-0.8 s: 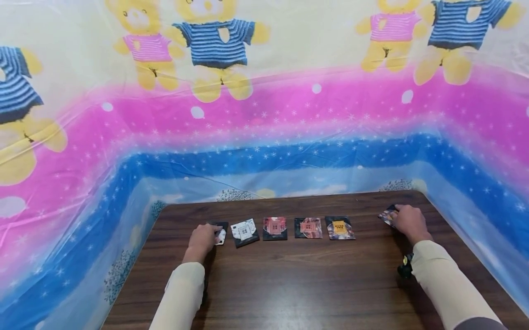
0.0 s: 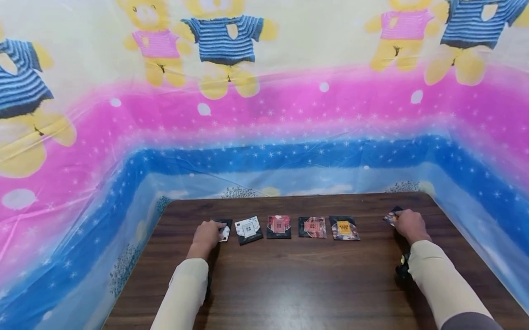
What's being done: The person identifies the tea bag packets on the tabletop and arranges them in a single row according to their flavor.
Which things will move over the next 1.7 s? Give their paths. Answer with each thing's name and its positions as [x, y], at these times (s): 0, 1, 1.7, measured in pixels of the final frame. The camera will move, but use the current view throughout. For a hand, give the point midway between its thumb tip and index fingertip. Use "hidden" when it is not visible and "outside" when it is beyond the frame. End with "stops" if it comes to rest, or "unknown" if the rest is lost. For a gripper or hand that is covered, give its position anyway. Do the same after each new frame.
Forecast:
dark colorful tea bag packet: [395, 216] [390, 220] [378, 223]
right hand: [384, 216] [375, 217] [364, 221]

